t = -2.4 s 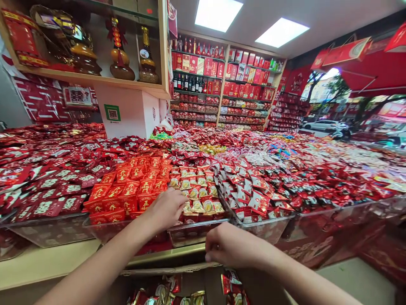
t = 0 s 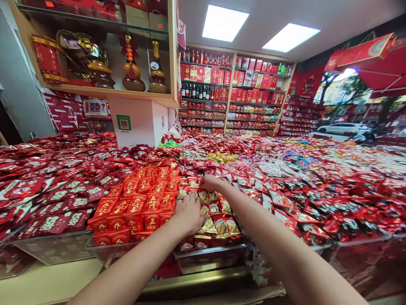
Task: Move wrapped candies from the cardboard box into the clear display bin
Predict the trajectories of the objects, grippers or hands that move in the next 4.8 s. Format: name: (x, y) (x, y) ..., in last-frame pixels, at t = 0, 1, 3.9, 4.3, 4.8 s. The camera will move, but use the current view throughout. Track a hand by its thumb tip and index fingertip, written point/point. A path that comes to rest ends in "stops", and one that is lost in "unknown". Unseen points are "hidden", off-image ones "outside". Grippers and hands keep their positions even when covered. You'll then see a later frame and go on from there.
left hand: (208, 214)/(200, 200) (189, 217)/(197, 213) unknown
right hand: (199, 188)/(202, 188) (198, 215)/(200, 209) unknown

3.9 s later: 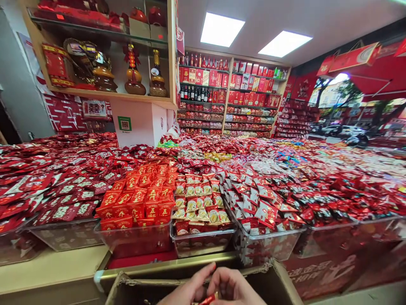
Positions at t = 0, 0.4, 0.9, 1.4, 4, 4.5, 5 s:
red and gold wrapped candy: hidden (205, 286) (204, 274) (209, 285) hidden hidden hidden

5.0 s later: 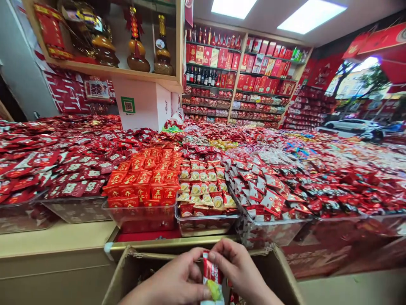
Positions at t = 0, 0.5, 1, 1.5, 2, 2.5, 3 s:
red and white candy packet with green fruit picture: (213, 280) (211, 260) (213, 251) (205, 238) (213, 203) (208, 180) (214, 174)
left hand: (213, 296)/(216, 267) (215, 262)/(212, 245) (211, 256)/(206, 242) (202, 243)/(195, 230) (196, 243)/(192, 225) unknown
right hand: (209, 255)/(214, 264) (218, 249)/(218, 249) (220, 244)/(221, 247) (213, 235)/(216, 230) (215, 206)/(218, 206) (212, 181)/(213, 176) (221, 181)/(220, 175)

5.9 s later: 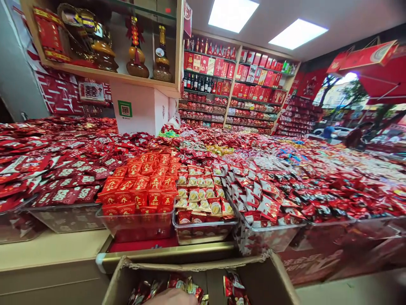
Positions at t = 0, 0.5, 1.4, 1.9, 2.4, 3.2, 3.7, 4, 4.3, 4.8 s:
red and gold wrapped candy: hidden hidden (210, 265) (212, 277) (215, 185) hidden hidden hidden hidden hidden

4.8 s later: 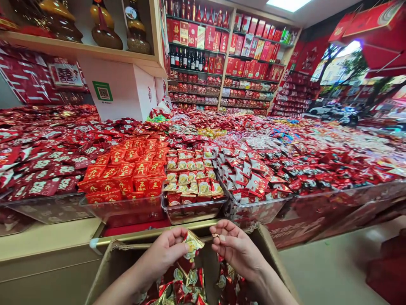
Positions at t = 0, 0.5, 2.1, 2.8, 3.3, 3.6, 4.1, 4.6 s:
red and gold wrapped candy: (192, 245) (198, 246) (188, 186) hidden hidden hidden hidden hidden
red and gold wrapped candy: hidden hidden hidden hidden hidden (196, 243) (196, 240) (180, 167)
left hand: (197, 243)/(194, 242) (202, 249)/(201, 239) (177, 226)/(179, 217) (180, 227)/(181, 220) (184, 231)/(187, 223) (195, 241)/(195, 224) (196, 242)/(193, 236) (185, 234)/(188, 230)
right hand: (220, 239)/(220, 226) (207, 240)/(206, 248) (189, 186)/(187, 183) unknown

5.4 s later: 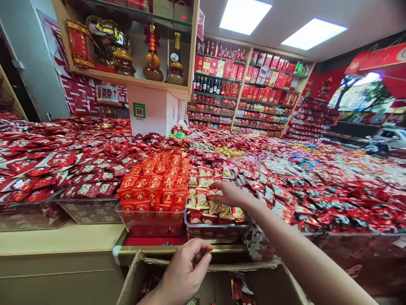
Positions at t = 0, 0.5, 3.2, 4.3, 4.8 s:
red and gold wrapped candy: hidden hidden hidden (221, 287) (206, 192)
left hand: (210, 254)/(214, 254) (211, 255)/(213, 257) outside/(214, 281) (226, 297)/(223, 282) (205, 262)/(206, 249)
right hand: (213, 197)/(209, 187) (216, 201)/(216, 199) unknown

